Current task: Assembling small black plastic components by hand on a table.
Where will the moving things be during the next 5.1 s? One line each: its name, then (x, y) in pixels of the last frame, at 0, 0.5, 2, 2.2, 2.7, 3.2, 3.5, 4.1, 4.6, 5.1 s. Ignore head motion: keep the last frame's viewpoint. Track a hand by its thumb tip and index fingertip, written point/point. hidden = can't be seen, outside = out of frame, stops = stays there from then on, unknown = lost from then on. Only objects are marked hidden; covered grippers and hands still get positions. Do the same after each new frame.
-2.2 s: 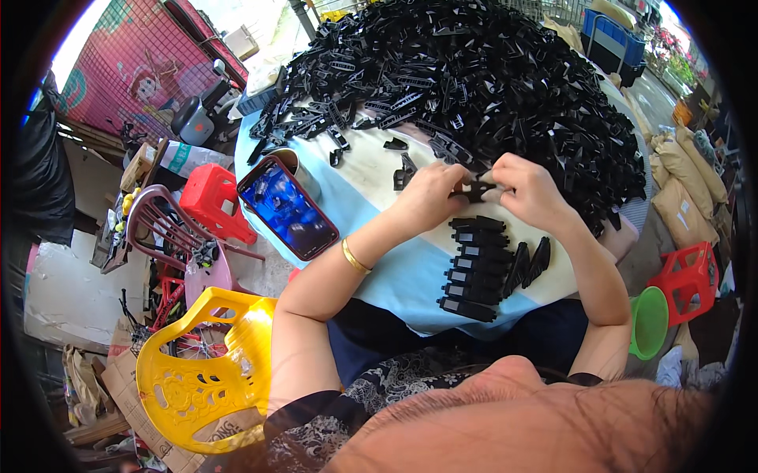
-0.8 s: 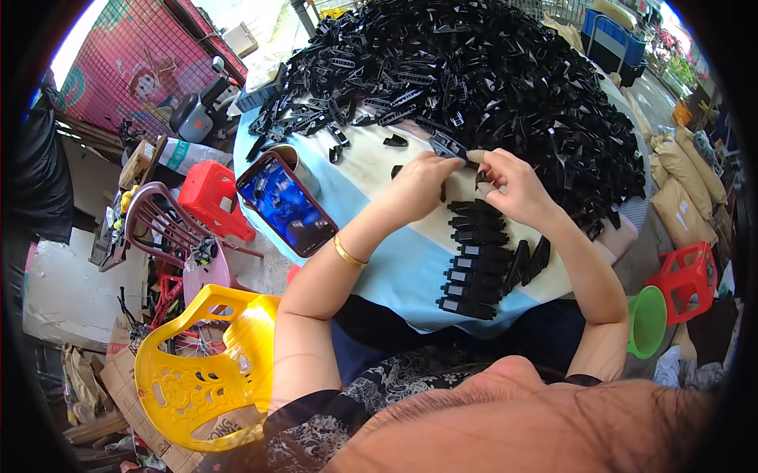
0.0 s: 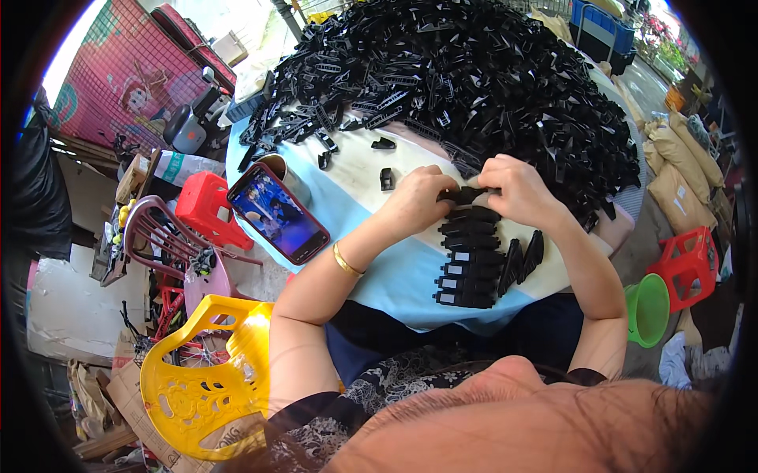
long black plastic part: (459, 195) (458, 198) (459, 223) stops
long black plastic part: hidden hidden (465, 191) (466, 192) (470, 194) (471, 211) stops
long black plastic part: hidden hidden (450, 164) (450, 164) (450, 164) (455, 168) (454, 169) (442, 179) (444, 183) (455, 191)
left hand: (446, 207)/(449, 189) (446, 204)/(446, 193) (450, 201)/(446, 187) (453, 199)/(452, 186) (455, 202)/(451, 189) (449, 183)/(449, 160) (446, 177)/(446, 163) (425, 162)/(443, 152) (428, 188)/(436, 178) (446, 200)/(449, 185)
right hand: (487, 193)/(478, 183) (482, 198)/(475, 191) (501, 192)/(491, 183) (491, 194)/(483, 187) (501, 194)/(496, 186) (494, 164)/(485, 151) (505, 162)/(491, 148) (496, 150)/(490, 142) (490, 189)/(481, 183) (494, 190)/(483, 177)

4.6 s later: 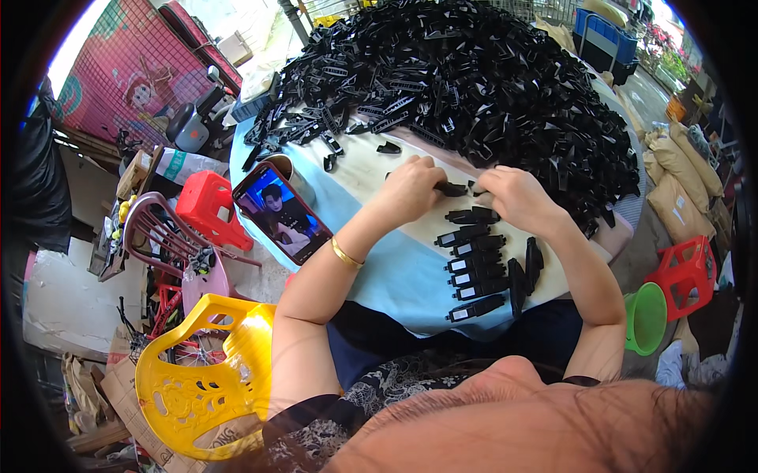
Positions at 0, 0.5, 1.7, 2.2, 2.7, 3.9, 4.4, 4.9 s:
long black plastic part: (448, 188) (458, 196) (470, 220) (470, 220) (470, 220) (470, 220) (470, 220) hidden
long black plastic part: hidden hidden hidden (458, 179) (472, 190) (472, 194) (473, 205) hidden
left hand: (431, 193)/(439, 184) (449, 205)/(452, 191) (469, 197)/(470, 166) (455, 190)/(459, 169) (447, 194)/(453, 180) (453, 203)/(452, 191) (438, 160)/(440, 143) (431, 177)/(425, 158)
right hand: (492, 196)/(484, 190) (497, 197)/(486, 184) (494, 177)/(492, 177) (514, 203)/(522, 189) (499, 197)/(484, 184) (504, 192)/(491, 185) (483, 172)/(474, 156) (485, 212)/(474, 205)

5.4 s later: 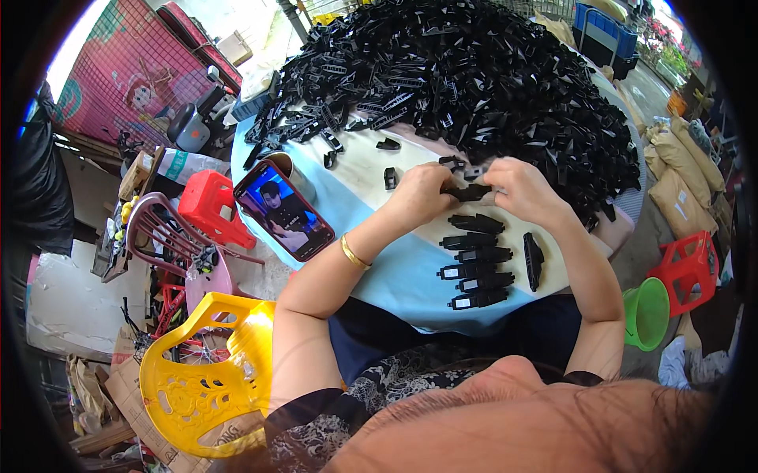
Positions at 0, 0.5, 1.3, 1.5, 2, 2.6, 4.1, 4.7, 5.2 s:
long black plastic part: (467, 192) (468, 194) (469, 216) (469, 216) (469, 216) (469, 216) hidden hidden hidden
long black plastic part: hidden hidden hidden hidden (432, 152) (462, 192) hidden hidden hidden
left hand: (450, 202)/(448, 186) (457, 205)/(452, 192) (426, 108)/(423, 95) (390, 122)/(382, 101) (431, 150)/(424, 121) (445, 198)/(443, 186) (312, 100)/(293, 108) (395, 90)/(376, 90) (467, 90)/(437, 77)
right hand: (493, 197)/(485, 190) (488, 195)/(481, 191) (493, 178)/(483, 161) (486, 195)/(479, 182) (494, 219)/(478, 209) (492, 191)/(479, 183) (455, 233)/(466, 221) (459, 189)/(454, 176) (495, 173)/(489, 155)

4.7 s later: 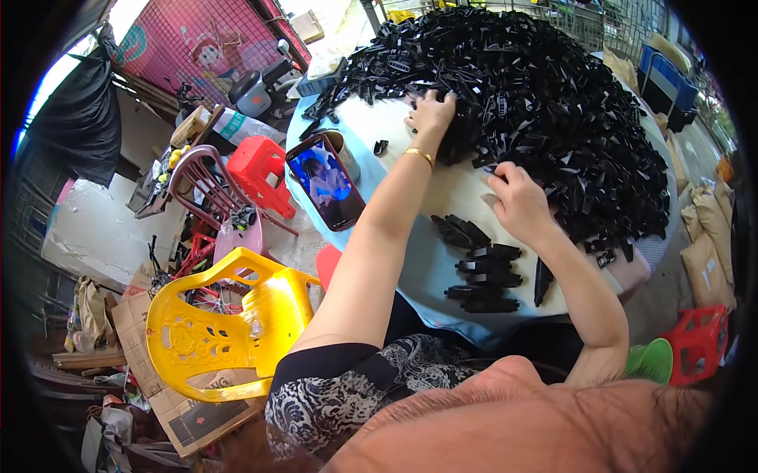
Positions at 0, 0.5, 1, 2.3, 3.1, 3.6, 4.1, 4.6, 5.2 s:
long black plastic part: hidden hidden (491, 165) (501, 208) (504, 223) (504, 223) hidden hidden hidden
long black plastic part: hidden hidden hidden hidden (484, 189) (491, 201) (497, 224) stops
long black plastic part: hidden hidden hidden hidden hidden hidden hidden (496, 182) (484, 194)
small black plastic clip: hidden hidden hidden hidden hidden (510, 182) (513, 200) (515, 180) (503, 193)
left hand: (452, 97)/(436, 94) (516, 110)/(493, 93) (486, 173)/(489, 156) (485, 213)/(490, 202) (476, 200)/(477, 188) (489, 194)/(489, 194) (481, 198)/(482, 190) (501, 193)/(502, 162) (470, 195)/(474, 182)
right hand: (490, 199)/(489, 185) (527, 192)/(525, 173) (504, 223)/(498, 209) (520, 214)/(511, 206) (514, 197)/(504, 181) (519, 195)/(516, 180) (516, 207)/(508, 188) (518, 193)/(516, 175) (516, 203)/(508, 190)

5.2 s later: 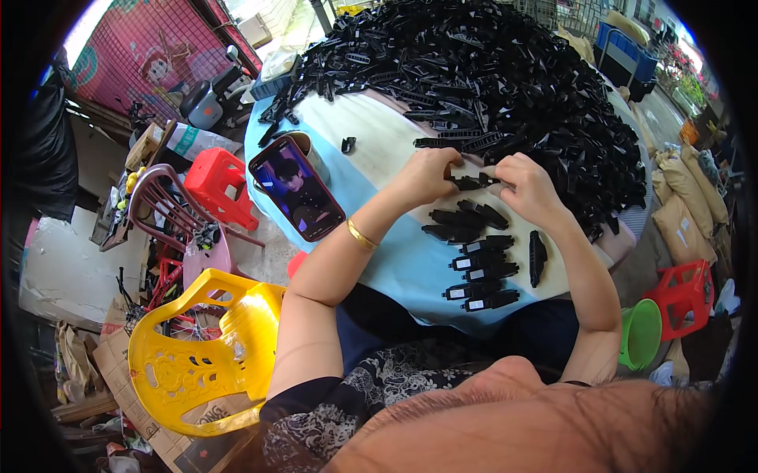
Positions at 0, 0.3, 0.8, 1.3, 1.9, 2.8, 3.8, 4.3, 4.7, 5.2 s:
long black plastic part: (467, 183) (472, 186) (478, 206) hidden hidden hidden hidden hidden hidden hidden
long black plastic part: hidden hidden hidden (462, 168) (467, 188) (488, 209) hidden hidden hidden hidden
long black plastic part: hidden hidden hidden hidden hidden hidden (489, 192) (475, 185) (468, 181) (477, 194)
left hand: (451, 185)/(454, 171) (452, 189)/(451, 182) (459, 198)/(456, 174) (463, 181)/(456, 166) (457, 198)/(456, 174) (471, 196)/(469, 182) (474, 203)/(476, 187) (472, 200)/(482, 180) (459, 184)/(467, 171) (468, 201)/(472, 184)
right hand: (501, 190)/(492, 177) (503, 187)/(492, 176) (491, 211)/(492, 198) (482, 189)/(470, 173) (517, 194)/(513, 185) (508, 190)/(502, 184) (515, 169)/(511, 165) (503, 190)/(506, 177) (505, 172)/(511, 166) (488, 184)/(484, 177)

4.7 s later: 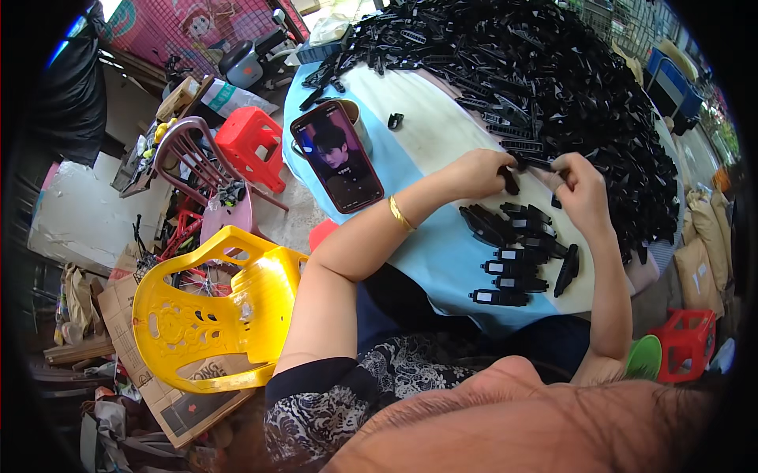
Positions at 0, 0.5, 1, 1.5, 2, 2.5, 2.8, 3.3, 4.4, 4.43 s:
long black plastic part: (509, 180) (517, 194) (521, 191) (521, 191) (523, 192) (527, 205) (522, 213) hidden hidden hidden
long black plastic part: hidden hidden hidden hidden hidden (542, 164) (539, 170) (521, 198) stops
left hand: (500, 181)/(510, 169) (507, 200)/(513, 184) (506, 196)/(506, 185) (506, 198)/(504, 185) (505, 197)/(504, 183) (505, 210)/(510, 194) (527, 188)/(523, 166) (510, 207)/(519, 193) (508, 200)/(507, 188) (507, 202)/(506, 190)
right hand: (548, 177)/(555, 173) (530, 186)/(527, 178) (532, 197)/(526, 178) (550, 194)/(546, 182) (547, 196)/(543, 188) (562, 176)/(559, 160) (567, 177)/(560, 164) (554, 199)/(556, 184) (542, 201)/(538, 190) (542, 202)/(538, 191)

